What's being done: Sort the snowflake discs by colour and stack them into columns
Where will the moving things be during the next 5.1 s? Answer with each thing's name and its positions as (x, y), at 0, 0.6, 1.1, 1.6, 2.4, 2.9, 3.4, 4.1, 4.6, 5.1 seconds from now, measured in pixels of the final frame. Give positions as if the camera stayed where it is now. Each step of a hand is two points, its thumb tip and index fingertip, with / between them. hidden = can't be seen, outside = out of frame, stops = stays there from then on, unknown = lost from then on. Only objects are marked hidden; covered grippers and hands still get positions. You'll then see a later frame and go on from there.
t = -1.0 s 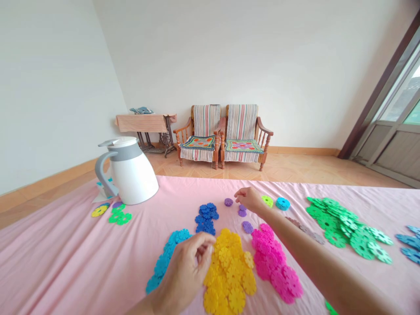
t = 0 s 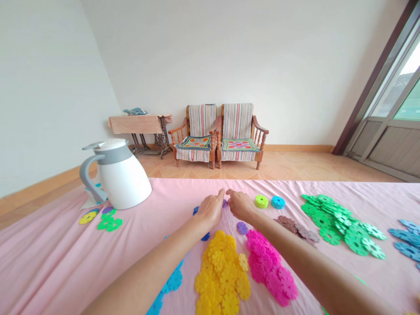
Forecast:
purple snowflake disc: (238, 208) (238, 208) (239, 208) (223, 201) (223, 202) (223, 202) hidden hidden hidden hidden
purple snowflake disc: (236, 213) (236, 213) (236, 213) (235, 213) (234, 213) (234, 210) (223, 201) stops
purple snowflake disc: (242, 227) (242, 227) (242, 227) (242, 227) (242, 227) (242, 227) (242, 227) (242, 227) (243, 229) (239, 238)
left hand: (219, 204)/(223, 194) (217, 227)/(226, 225) unknown
right hand: (225, 203)/(227, 197) (247, 211)/(237, 208) (236, 210)/(235, 204) (220, 204)/(220, 197) (233, 213)/(234, 209) (231, 207)/(231, 204) (223, 193)/(225, 192) (247, 231)/(244, 226) (247, 230)/(247, 228) (243, 237)/(245, 233)

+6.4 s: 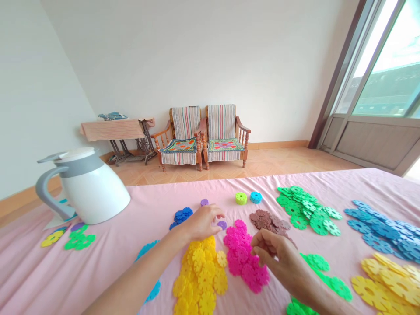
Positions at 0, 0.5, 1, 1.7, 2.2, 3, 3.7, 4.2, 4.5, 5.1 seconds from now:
purple snowflake disc: (222, 225) (220, 226) (203, 201) stops
dark blue snowflake disc: hidden hidden hidden hidden hidden (179, 216) (185, 215) (185, 206) stops
left hand: (218, 227)/(224, 222) (218, 230)/(222, 225) (203, 204)/(205, 202) (204, 206)/(207, 198) (174, 223)/(180, 220) (179, 222)/(185, 214) (188, 221)/(190, 216) (183, 211)/(186, 205) (180, 216)/(184, 213) (180, 220)/(185, 215)
right hand: (256, 251)/(254, 256) (257, 252)/(254, 258) (257, 256)/(255, 260) (256, 256)/(254, 261) (255, 259)/(251, 265) (249, 281)/(246, 288) stops

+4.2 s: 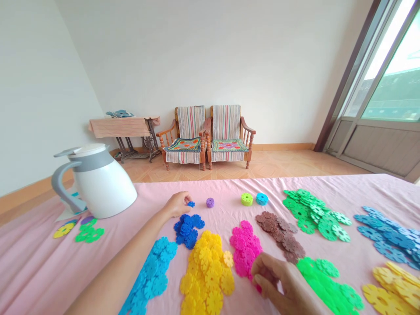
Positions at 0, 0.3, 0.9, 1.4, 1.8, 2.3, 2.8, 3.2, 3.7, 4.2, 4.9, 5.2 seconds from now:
dark blue snowflake disc: hidden (186, 219) (187, 217) (191, 206) (192, 206) (192, 206) hidden hidden hidden hidden hidden hidden
dark blue snowflake disc: hidden hidden hidden hidden (186, 220) (185, 223) (191, 204) (191, 205) (193, 204) hidden hidden hidden
dark blue snowflake disc: hidden hidden hidden hidden hidden hidden hidden (195, 220) (195, 220) (193, 211) (192, 204) (192, 206)
left hand: (189, 208)/(192, 203) (187, 213)/(190, 210) (187, 218)/(191, 213) (190, 209)/(192, 206) (189, 223)/(191, 218) (186, 227)/(189, 222) (190, 207)/(191, 204) (190, 209)/(191, 205) (194, 227)/(197, 221) (191, 216)/(192, 210) (191, 208)/(191, 204) (188, 220)/(190, 215)

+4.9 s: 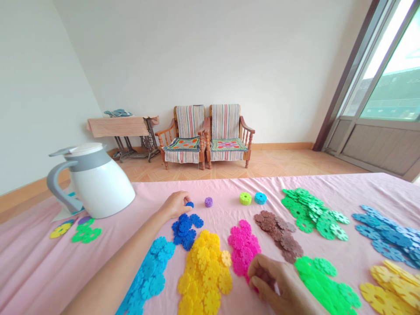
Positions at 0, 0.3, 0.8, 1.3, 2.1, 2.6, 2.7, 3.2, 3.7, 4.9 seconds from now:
dark blue snowflake disc: hidden (181, 225) (180, 226) (189, 203) (189, 205) (189, 205) (189, 205) hidden hidden hidden
dark blue snowflake disc: hidden hidden hidden hidden (182, 226) (182, 226) (181, 226) (188, 203) stops
left hand: (190, 208)/(190, 204) (186, 220)/(188, 215) (182, 232)/(187, 227) (189, 207)/(190, 203) (184, 218)/(186, 215) (182, 233)/(187, 228) (182, 233)/(187, 227) (188, 206)/(188, 202) (182, 207)/(185, 199) (186, 209)/(200, 203)

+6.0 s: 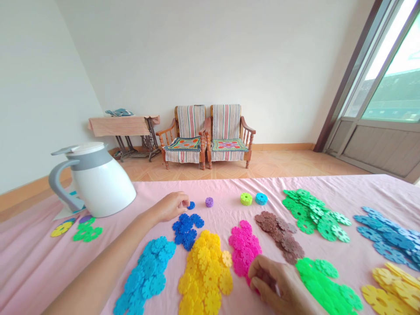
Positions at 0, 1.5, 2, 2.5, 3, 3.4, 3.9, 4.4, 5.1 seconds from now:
dark blue snowflake disc: hidden (183, 218) (183, 218) (183, 217) (190, 202) (191, 203) hidden hidden hidden
dark blue snowflake disc: hidden hidden hidden hidden (197, 217) (197, 217) (197, 217) (195, 219) (190, 203)
left hand: (184, 211)/(190, 210) (189, 208)/(191, 202) (177, 222)/(187, 217) (178, 221)/(186, 217) (188, 205)/(191, 203) (189, 206)/(193, 205) (194, 222)/(200, 219) (194, 225)/(199, 220) (188, 206)/(190, 202)

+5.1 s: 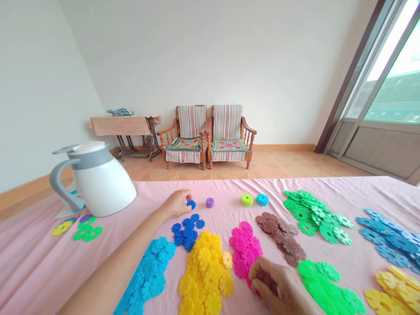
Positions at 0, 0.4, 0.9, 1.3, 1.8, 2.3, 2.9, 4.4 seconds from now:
dark blue snowflake disc: (195, 218) (195, 218) (195, 218) (195, 218) (195, 218) (194, 220) (190, 202) (191, 205)
left hand: (189, 206)/(191, 203) (192, 210)/(195, 201) (197, 209)/(197, 204) (196, 207)/(197, 206) (194, 210)/(194, 210) (193, 225)/(196, 220) (189, 205)/(190, 201) (189, 209)/(197, 208)

